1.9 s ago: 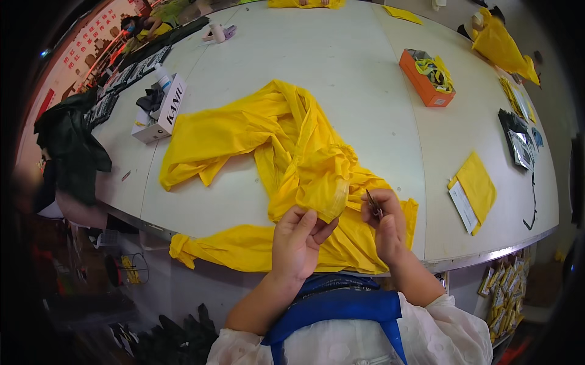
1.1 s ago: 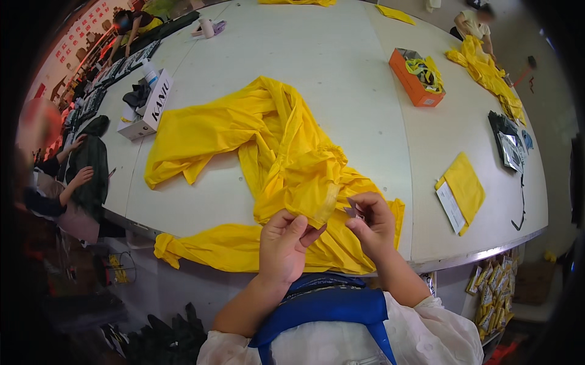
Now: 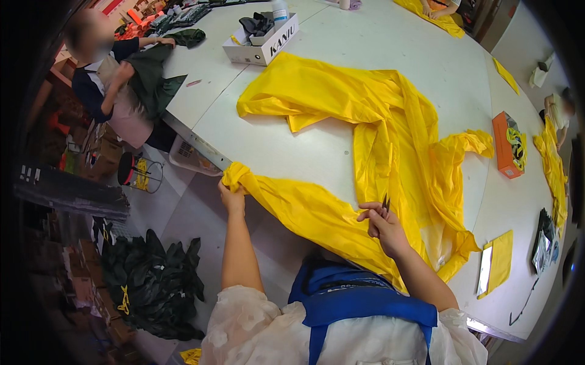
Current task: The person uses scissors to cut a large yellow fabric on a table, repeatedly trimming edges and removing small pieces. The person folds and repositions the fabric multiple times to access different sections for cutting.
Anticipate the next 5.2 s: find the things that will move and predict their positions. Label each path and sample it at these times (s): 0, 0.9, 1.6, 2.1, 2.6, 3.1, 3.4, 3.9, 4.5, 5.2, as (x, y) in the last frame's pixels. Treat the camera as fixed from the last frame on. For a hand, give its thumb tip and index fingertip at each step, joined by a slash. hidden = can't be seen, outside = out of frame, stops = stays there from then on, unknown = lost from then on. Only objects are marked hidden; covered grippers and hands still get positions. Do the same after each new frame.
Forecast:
large yellow raincoat: (384, 160) (394, 156) (396, 166) (392, 169) (398, 165) (397, 168) (396, 169) (399, 168) stops
small thread-snip scissors: (385, 206) (417, 224) (393, 233) (408, 240) (403, 257) (389, 253) (391, 249) (410, 241) (410, 238) (414, 233)
left hand: (240, 184)/(224, 177) (348, 217)/(350, 192) (351, 235)/(356, 226) (357, 250)/(359, 241) (358, 250)/(361, 251) (358, 262)/(359, 268) (356, 253)/(357, 257) (341, 208)/(335, 202) (367, 229)/(367, 214) (368, 241)/(377, 224)
right hand: (371, 212)/(362, 208) (393, 228)/(397, 203) (379, 239)/(375, 230) (387, 249)/(390, 238) (391, 260)/(392, 252) (385, 266)/(389, 246) (390, 255)/(394, 239) (385, 254)/(395, 225) (391, 239)/(396, 229) (401, 239)/(399, 231)

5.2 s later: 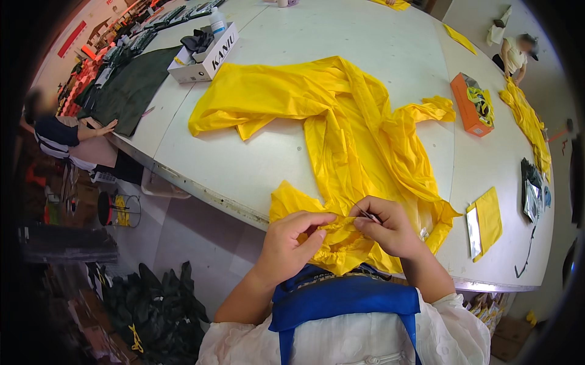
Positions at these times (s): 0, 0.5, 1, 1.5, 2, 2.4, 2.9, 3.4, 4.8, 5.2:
small thread-snip scissors: (369, 216) (373, 225) (373, 250) (361, 237) (376, 221) (361, 238) (363, 189) (353, 212) (426, 244) (443, 242)
left hand: (321, 235)/(326, 216) (321, 242)/(328, 231) (327, 242)/(327, 227) (333, 241)/(326, 224) (329, 244)/(327, 227) (324, 248)/(310, 208) (335, 253)/(344, 238) (198, 204)/(176, 176) (285, 166)/(290, 139) (314, 159)/(315, 150)
right hand: (356, 225)/(352, 218) (360, 230)/(355, 222) (355, 256)/(355, 249) (367, 245)/(369, 227) (358, 236)/(357, 209) (346, 246)/(344, 233) (338, 208)/(344, 200) (349, 225)/(358, 203) (429, 243)/(426, 237) (440, 240)/(441, 235)

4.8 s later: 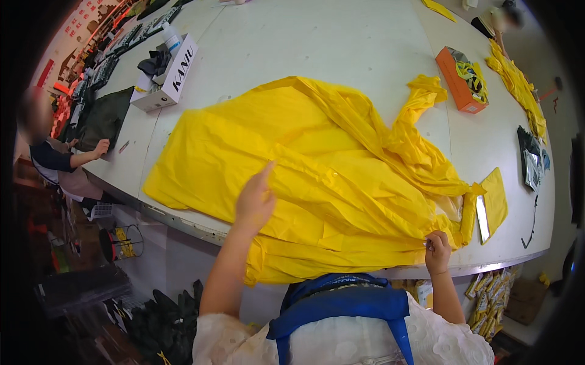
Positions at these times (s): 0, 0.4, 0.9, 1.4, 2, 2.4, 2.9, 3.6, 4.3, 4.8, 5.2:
large yellow raincoat: (320, 178) (323, 181) (302, 195) (287, 194) (311, 175) (320, 186) (307, 196) (317, 197) stops
small thread-snip scissors: (430, 245) (447, 243) (378, 253) (310, 255) (366, 134) (363, 207) (388, 198) (387, 212) (374, 229) (396, 200) (423, 177)
left hand: (268, 193)/(267, 164) (296, 182)/(296, 171) (270, 256)/(261, 246) (244, 237)/(241, 225) (273, 214)/(264, 198) (303, 198)/(299, 185) (266, 210)/(275, 196) (315, 243)/(327, 217) (314, 239)/(329, 214) (310, 241)/(323, 215) (309, 243)/(319, 217)
right hand: (432, 243)/(429, 239) (444, 240)/(444, 237) (378, 257)/(369, 250) (314, 252)/(306, 244) (361, 141)/(362, 135) (357, 212)/(345, 202) (378, 193)/(373, 192) (387, 209)/(384, 206) (365, 224)/(363, 219) (377, 205)/(379, 202) (406, 179)/(406, 175)

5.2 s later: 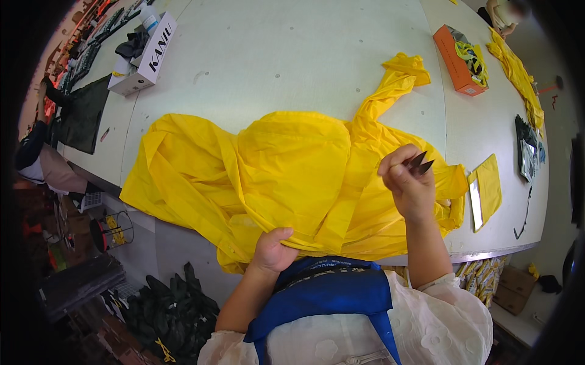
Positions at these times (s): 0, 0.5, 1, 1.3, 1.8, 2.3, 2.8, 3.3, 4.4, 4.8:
small thread-snip scissors: (418, 165) (350, 200) (350, 195) (360, 181) (360, 186) (398, 236) (338, 204) (333, 201) (343, 197) (344, 194)
left hand: (288, 231)/(300, 202) (285, 231)/(301, 204) (284, 230)/(299, 204) (283, 228)/(286, 203) (330, 201)/(329, 186) (317, 206)/(318, 200) (311, 215)/(309, 211) (313, 215)/(311, 211) (246, 246)/(244, 237) (319, 215)/(317, 207)
right hand: (397, 166)/(397, 161) (339, 202)/(335, 192) (334, 200)/(335, 192) (339, 191)/(341, 188) (337, 195)/(339, 193) (390, 240)/(394, 231) (347, 215)/(348, 201) (339, 209)/(340, 199) (330, 204)/(338, 196) (329, 202)/(335, 196)

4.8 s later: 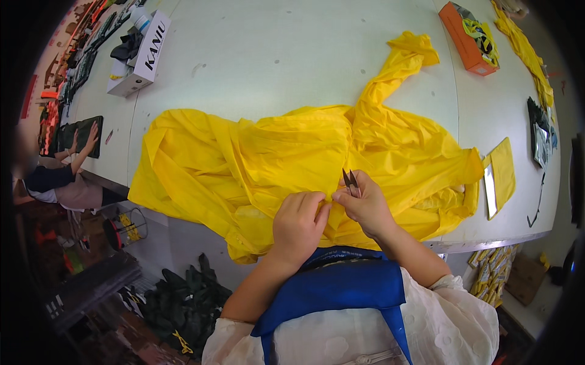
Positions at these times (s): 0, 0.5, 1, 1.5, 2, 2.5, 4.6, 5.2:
small thread-snip scissors: (351, 183) (350, 184) (335, 201) (329, 203) (373, 168) (354, 180) (340, 199) (387, 168)
left hand: (325, 206)/(322, 199) (319, 211)/(316, 208) (315, 210)/(312, 208) (314, 210)/(312, 208) (315, 248)/(312, 244) (327, 203)/(322, 197) (298, 212)/(301, 208) (188, 231)/(183, 226)
right hand: (335, 193)/(342, 186) (332, 195)/(339, 186) (345, 212)/(346, 197) (338, 211)/(346, 206) (353, 180)/(354, 180) (336, 195)/(341, 187) (346, 207)/(348, 192) (382, 180)/(385, 167)

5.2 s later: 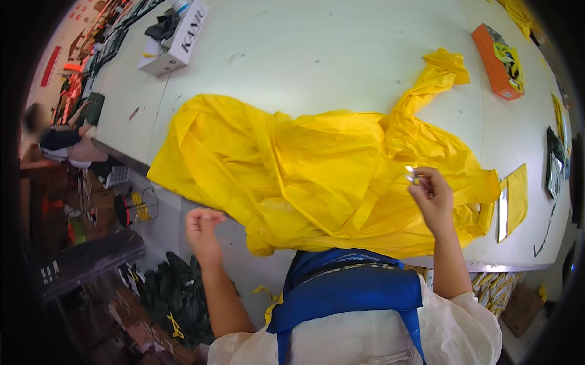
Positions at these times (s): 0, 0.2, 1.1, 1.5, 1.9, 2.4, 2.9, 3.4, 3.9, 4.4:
small thread-snip scissors: (416, 177) (429, 198) (412, 216) (410, 212) (432, 210) (385, 212) (408, 218) (358, 226) (357, 228) (432, 193)
left hand: (212, 216)/(206, 210) (215, 238)/(188, 224) (213, 240)/(212, 242) (234, 205)/(220, 196) (242, 202)/(240, 198) (330, 219)/(332, 203) (327, 217)/(329, 193) (330, 217)/(333, 194) (331, 219)/(332, 195) (329, 219)/(330, 191)
right hand: (410, 188)/(414, 176) (414, 197)/(409, 195) (398, 217)/(391, 213) (397, 215)/(390, 211) (420, 210)/(413, 206) (364, 220)/(378, 206) (388, 229)/(408, 204) (367, 234)/(364, 221) (365, 235)/(363, 223) (407, 200)/(417, 184)

